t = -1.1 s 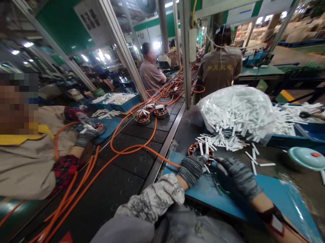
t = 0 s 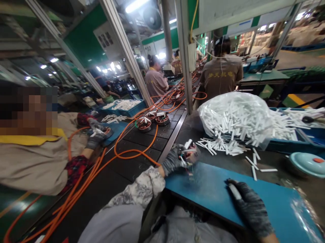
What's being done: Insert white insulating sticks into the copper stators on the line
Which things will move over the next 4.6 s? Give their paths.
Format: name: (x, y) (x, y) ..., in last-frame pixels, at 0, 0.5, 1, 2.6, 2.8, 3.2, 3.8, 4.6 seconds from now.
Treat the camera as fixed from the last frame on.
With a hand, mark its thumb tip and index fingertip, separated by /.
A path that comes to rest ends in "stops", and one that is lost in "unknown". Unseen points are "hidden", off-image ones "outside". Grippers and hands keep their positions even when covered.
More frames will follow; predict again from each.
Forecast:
copper-wound stator with orange cable: (188, 155) (128, 166) (90, 194) (94, 211) stops
copper-wound stator with orange cable: (162, 119) (162, 119) (162, 119) (171, 147) (179, 159) (193, 170) (197, 170) (200, 172)
left hand: (187, 158)/(183, 147) (115, 168)/(115, 176) (107, 186)/(97, 190) (177, 161)/(177, 144) (184, 174)/(186, 155) (192, 145)/(194, 143) (197, 149)/(198, 139) (174, 171)/(176, 164)
right hand: (229, 186)/(226, 181) (229, 189)/(226, 184) (229, 190)/(226, 184) (229, 188)/(226, 182) (225, 187)/(223, 182) (191, 188)/(186, 177) (191, 185)/(186, 176) (207, 189)/(195, 173)

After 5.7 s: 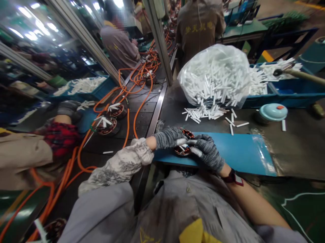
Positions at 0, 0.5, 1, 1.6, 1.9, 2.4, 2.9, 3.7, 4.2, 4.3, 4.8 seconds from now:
copper-wound stator with orange cable: (184, 142) (191, 145) (197, 140) (188, 144) (199, 142) (199, 142) (199, 142) (201, 134) (198, 132) (194, 131) (178, 124)
right hand: (191, 147)/(186, 143) (194, 147)/(185, 142) (188, 144)/(186, 143) (204, 141)/(203, 133) (201, 146)/(195, 138) (188, 145)/(185, 143) (193, 144)/(191, 140) (185, 143)/(188, 141) (202, 148)/(202, 158) (202, 147)/(202, 154) (217, 134)/(219, 133)

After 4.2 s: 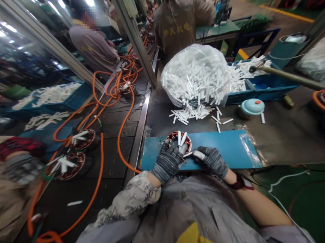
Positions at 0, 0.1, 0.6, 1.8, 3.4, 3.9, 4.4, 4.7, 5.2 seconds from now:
copper-wound stator with orange cable: (178, 145) (175, 145) (141, 148) (133, 147) (32, 232) stops
copper-wound stator with orange cable: (84, 139) (84, 139) (84, 139) (84, 139) (73, 156) (103, 152) (154, 147) (175, 149) (173, 150)
white insulating stick: hidden hidden (204, 130) (172, 146) (77, 207) (77, 207) hidden hidden hidden
left hand: (182, 160)/(186, 147) (182, 158)/(183, 144) (169, 152)/(169, 143) (166, 149)/(172, 144) (98, 145)/(82, 151) unknown
right hand: (192, 152)/(194, 161) (192, 150)/(193, 157) (206, 135)/(207, 132) (174, 145)/(176, 149) (197, 152)/(194, 148) (195, 151)/(193, 148) (196, 151)/(193, 147) (197, 149)/(194, 142) (181, 143)/(174, 139)

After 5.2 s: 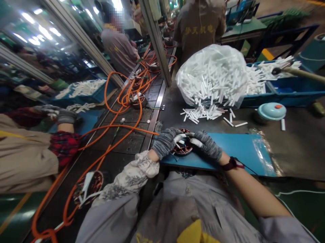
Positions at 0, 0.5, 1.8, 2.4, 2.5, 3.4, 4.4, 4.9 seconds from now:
white insulating stick: hidden hidden hidden hidden hidden hidden (205, 142) (188, 146)
right hand: (190, 140)/(184, 135) (183, 141)/(182, 140) (186, 146)/(182, 144) (186, 145)/(187, 140) (192, 147)/(193, 140) (187, 145)/(192, 155) (206, 144)/(201, 142) (191, 146)/(187, 146)

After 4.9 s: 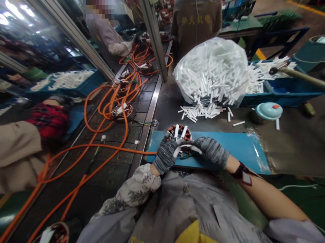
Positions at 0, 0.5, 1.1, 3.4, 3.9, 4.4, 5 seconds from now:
copper-wound stator with orange cable: (179, 138) (172, 142) hidden outside stops
copper-wound stator with orange cable: (123, 111) (123, 111) (123, 111) (187, 151) (184, 152) (186, 152) (183, 149)
left hand: (177, 145)/(185, 140) (181, 151)/(188, 139) unknown
right hand: (190, 146)/(186, 145) (208, 139)/(204, 136) (206, 148)/(203, 145) (201, 150)/(192, 145) (192, 145)/(187, 144) (192, 146)/(189, 141) (195, 155)/(188, 150)

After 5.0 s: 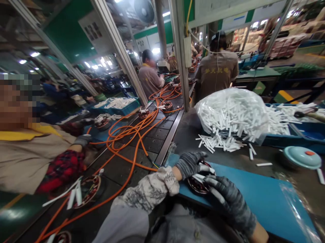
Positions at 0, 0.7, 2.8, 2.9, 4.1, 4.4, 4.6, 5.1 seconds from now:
copper-wound stator with orange cable: (201, 178) (200, 180) (197, 166) stops
white insulating stick: hidden hidden hidden hidden (215, 176) (223, 172) (225, 176) (211, 177)
left hand: (210, 168)/(207, 156) (203, 175)/(204, 169) (209, 185)/(205, 158) (209, 183)/(204, 156) (196, 178)/(201, 173) (197, 175)/(201, 173) stops
right hand: (213, 189)/(204, 182) (204, 176)/(198, 166) (214, 175)/(216, 184) (220, 171)/(218, 174) (217, 178)/(213, 174) (224, 175)/(220, 171) (229, 176)/(223, 174) (218, 182)/(211, 177)

